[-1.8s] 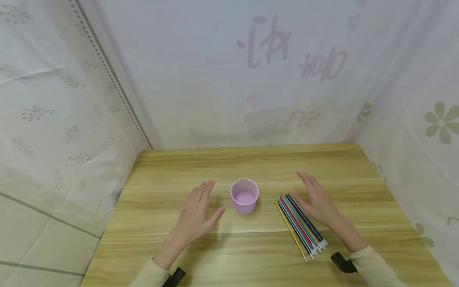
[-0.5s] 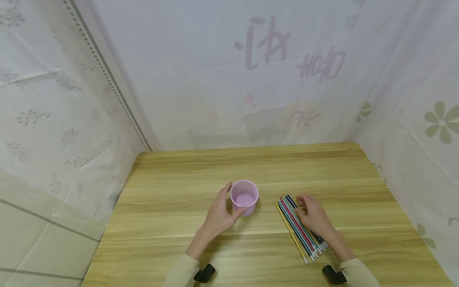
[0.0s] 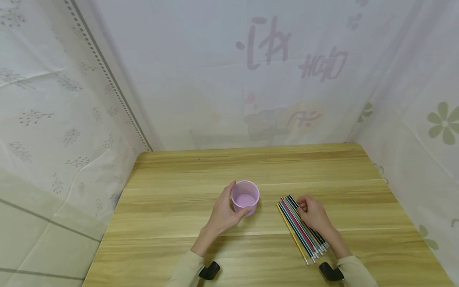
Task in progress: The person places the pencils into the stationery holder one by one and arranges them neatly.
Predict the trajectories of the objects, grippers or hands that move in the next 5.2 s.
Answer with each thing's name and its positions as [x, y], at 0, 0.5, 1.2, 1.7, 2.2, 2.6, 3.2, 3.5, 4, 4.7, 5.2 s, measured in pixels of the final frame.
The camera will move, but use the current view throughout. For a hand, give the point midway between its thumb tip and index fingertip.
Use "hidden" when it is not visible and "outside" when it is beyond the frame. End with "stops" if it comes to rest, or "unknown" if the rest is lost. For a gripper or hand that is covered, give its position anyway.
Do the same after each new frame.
black striped pencil: [308, 220] [308, 221] [304, 209] [293, 198] [277, 175] [256, 165] [247, 179] [245, 184] [242, 187] stops
right hand: [295, 208] [295, 209] [291, 196] [284, 185] [273, 164] [254, 156] [243, 170] [240, 174] [239, 182] [265, 178] [282, 184]

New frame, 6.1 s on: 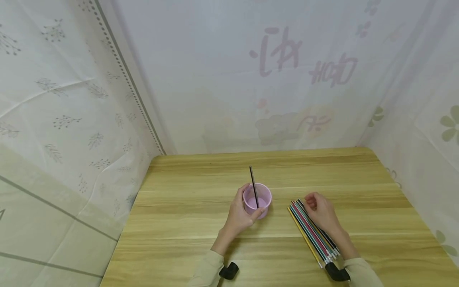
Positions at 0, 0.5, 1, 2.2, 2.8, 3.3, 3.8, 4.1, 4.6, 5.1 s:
dark blue striped pencil: [318, 226] [320, 226] [320, 226] [313, 201] [296, 176] [279, 166] [268, 165] [262, 168] [259, 178] [258, 186]
right hand: [302, 204] [305, 209] [306, 209] [299, 186] [288, 161] [271, 150] [263, 150] [258, 154] [254, 164] [251, 174]

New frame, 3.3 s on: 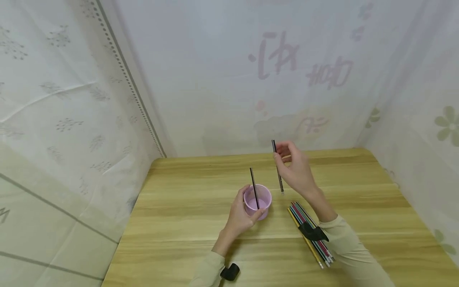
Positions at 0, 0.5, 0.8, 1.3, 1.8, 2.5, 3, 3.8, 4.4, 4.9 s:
dark blue striped pencil: [278, 167] [267, 167] [261, 170] [259, 180] [257, 188] [254, 191] stops
right hand: [270, 152] [263, 153] [257, 157] [253, 167] [251, 176] [261, 179] [282, 187] [297, 209] stops

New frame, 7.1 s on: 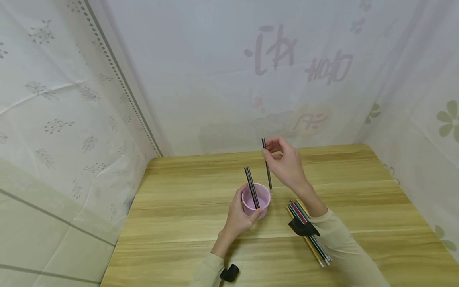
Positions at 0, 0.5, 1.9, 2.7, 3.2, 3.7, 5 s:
black striped pencil: [268, 165] [259, 166] [256, 186] stops
right hand: [261, 148] [254, 151] [253, 174] [278, 180] [286, 185] [293, 194] [298, 208]

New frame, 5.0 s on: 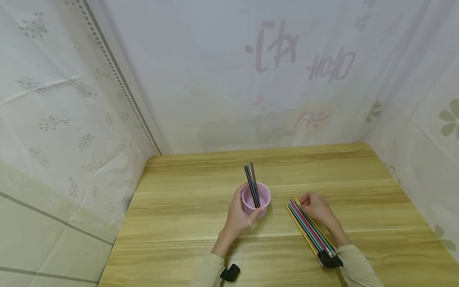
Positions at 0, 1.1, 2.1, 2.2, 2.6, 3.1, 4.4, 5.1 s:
yellow pencil: [316, 225] [302, 199] [279, 166] [277, 164] [267, 162] [261, 168] [257, 187] [257, 187]
right hand: [298, 208] [288, 179] [284, 149] [281, 148] [268, 145] [259, 152] [260, 174] [283, 188]

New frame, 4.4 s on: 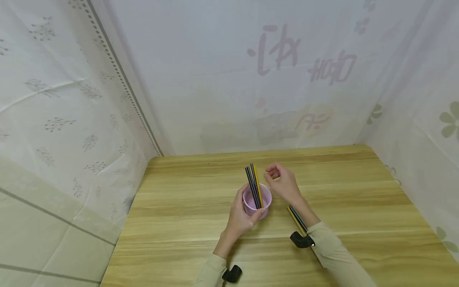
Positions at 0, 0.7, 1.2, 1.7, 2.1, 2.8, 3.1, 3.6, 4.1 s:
teal striped pencil: [315, 226] [315, 226] [315, 226] [315, 226] [314, 227] [314, 225] [306, 215] [294, 200] [281, 179]
right hand: [262, 175] [285, 188] [291, 198] [295, 209] [297, 212] [293, 205] [289, 196] [284, 180] [279, 162]

